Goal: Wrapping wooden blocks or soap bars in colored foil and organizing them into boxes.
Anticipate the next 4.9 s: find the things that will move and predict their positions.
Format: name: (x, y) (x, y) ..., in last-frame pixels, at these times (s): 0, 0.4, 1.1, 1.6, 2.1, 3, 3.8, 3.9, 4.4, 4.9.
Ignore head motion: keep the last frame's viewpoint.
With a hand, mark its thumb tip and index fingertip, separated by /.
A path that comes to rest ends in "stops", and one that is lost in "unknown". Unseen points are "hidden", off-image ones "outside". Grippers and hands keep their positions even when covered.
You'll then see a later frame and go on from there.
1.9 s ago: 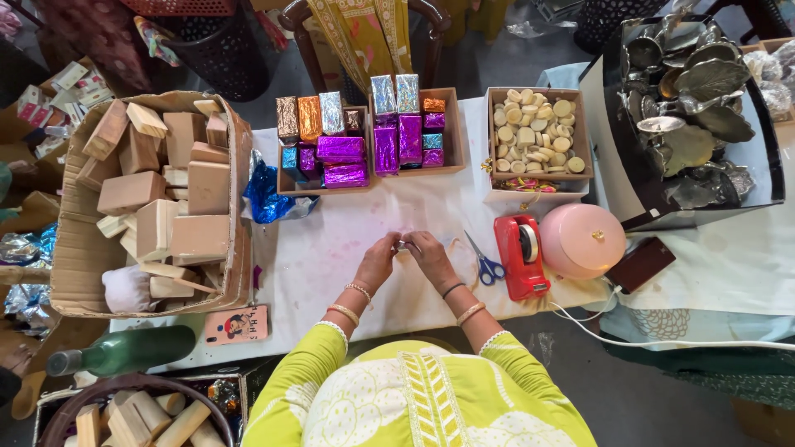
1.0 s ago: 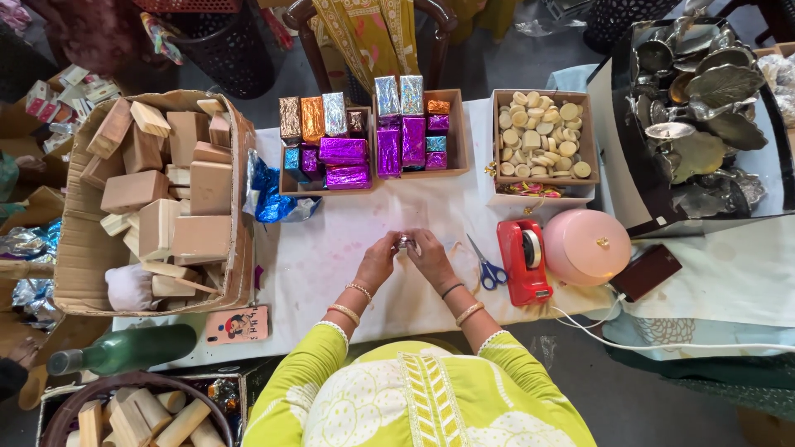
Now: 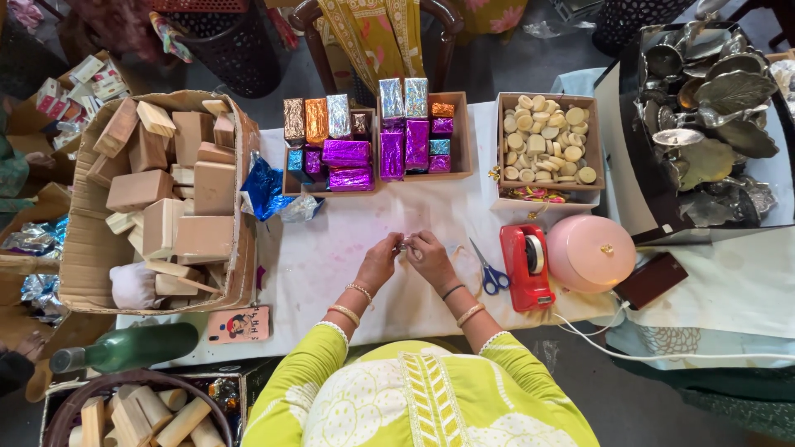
right hand: (408, 246)/(406, 239) (410, 243)/(408, 237) (420, 264)/(408, 245) (416, 264)/(406, 250) (476, 267)/(479, 252) (543, 290)/(549, 289) (550, 298)/(559, 297) (549, 298)/(558, 298) (549, 301)/(553, 302) (547, 303)/(546, 304)

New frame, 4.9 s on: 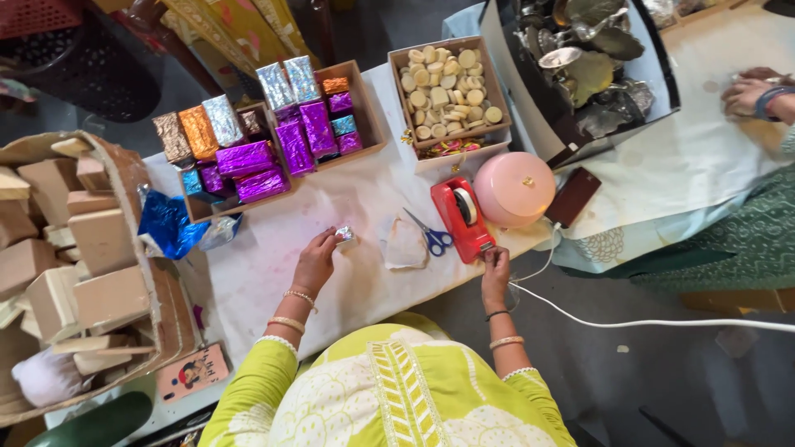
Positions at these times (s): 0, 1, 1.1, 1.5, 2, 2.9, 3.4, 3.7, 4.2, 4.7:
silver foil-wrapped block: (344, 236) (339, 238) (339, 238) (344, 235) (346, 239) (345, 239) (346, 251) (350, 255) (315, 248) (232, 197)
left hand: (330, 247)/(339, 237) (330, 254)/(342, 240) (331, 254)/(342, 240) (330, 256)/(341, 241) (333, 255)/(340, 243) (348, 262)/(351, 246) (353, 259)/(338, 235) (363, 259)/(346, 243) (323, 244)/(308, 230) (231, 191)/(218, 186)
right hand: (489, 249)/(490, 249) (347, 235)/(349, 232) (345, 237)/(348, 231) (347, 236)/(358, 223) (362, 243)/(361, 236) (399, 256)/(399, 247) stops

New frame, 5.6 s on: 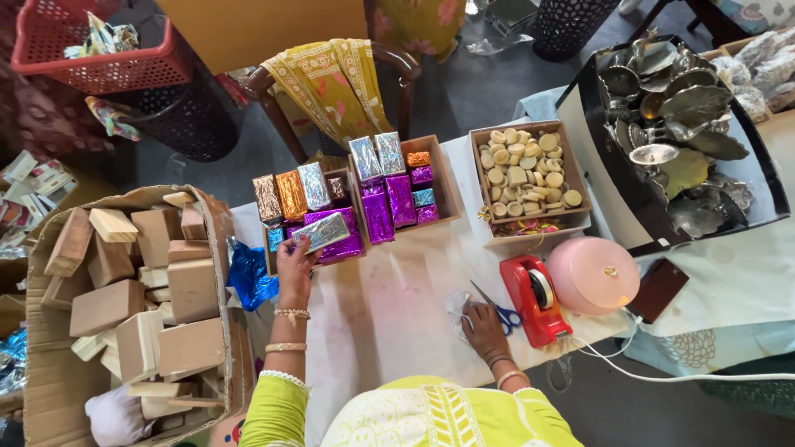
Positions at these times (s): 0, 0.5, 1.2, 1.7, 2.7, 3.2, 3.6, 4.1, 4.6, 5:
silver foil-wrapped block: (322, 232) (323, 216) (331, 215) stops
thick brown-topped wooden block: (139, 346) (139, 346) (139, 346) (139, 346) (139, 346) (139, 346) (151, 317) (151, 311) (102, 366) (100, 378)
left hand: (303, 237)/(296, 239) (309, 221)/(304, 224) (319, 249)/(312, 250) (335, 254)/(321, 241) (306, 378)/(300, 362) (212, 348)/(207, 345) (173, 321)/(125, 331) (164, 313)/(128, 324) (119, 359)/(88, 381) (171, 314)/(141, 323)

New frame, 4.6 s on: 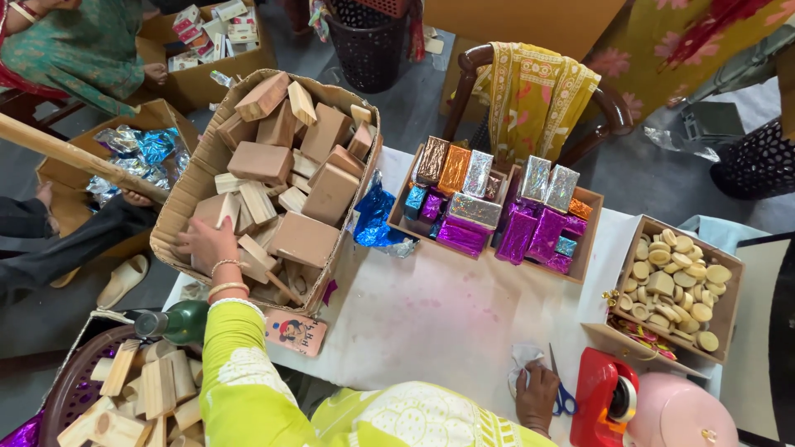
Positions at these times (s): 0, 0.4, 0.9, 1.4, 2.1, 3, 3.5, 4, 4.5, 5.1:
small white wiping cloth: (525, 361) (525, 361) (525, 361) (525, 361) (534, 368) (493, 336) (460, 351) (493, 323) (541, 335) (506, 358)
thick brown-topped wooden block: (216, 216) (210, 231) stops
two-hole wooden box with swivel lid: (256, 201) (254, 199) (243, 198) (238, 210) (446, 303) (492, 345) (480, 330) (489, 346) (499, 355) (484, 393)
left hand: (229, 219)/(199, 221) (281, 208)/(256, 200) (259, 206)/(235, 200) (218, 219)/(217, 220) (417, 300)/(435, 301) (466, 333)/(478, 336) (451, 328)/(461, 329) (467, 337)/(481, 340) (479, 343)/(490, 349) (498, 401)/(504, 371)
right hand: (522, 373)/(528, 367) (522, 374)/(527, 367) (521, 375)/(527, 368) (522, 376)/(528, 369) (538, 361)/(541, 360) (491, 349)/(504, 339) (461, 366)/(462, 349) (494, 353)/(497, 332) (556, 350)/(561, 334) (526, 351)/(526, 361)

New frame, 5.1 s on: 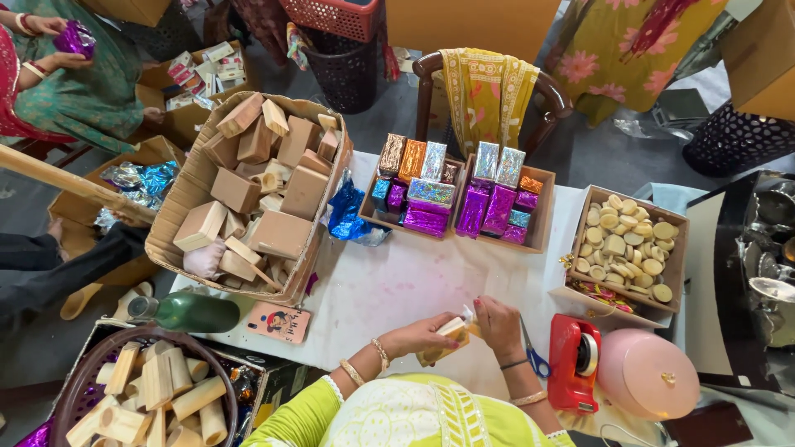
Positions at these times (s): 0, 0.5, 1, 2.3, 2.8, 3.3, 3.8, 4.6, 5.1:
small white wiping cloth: (471, 315) (511, 329) (502, 342) stops
two-hole wooden box with swivel lid: (445, 339) (426, 328) (435, 299) stops
left hand: (457, 345)/(466, 322) (426, 330)/(435, 309) (423, 309)/(418, 284) (393, 340)/(406, 298) stops
right hand: (479, 298)/(482, 309) (522, 308)/(522, 317) (517, 324)/(526, 315) (603, 246)/(601, 241) (623, 253)/(615, 249) (607, 248)/(606, 251) (630, 273)/(653, 257) (621, 270)/(626, 268) (605, 266)/(618, 259)

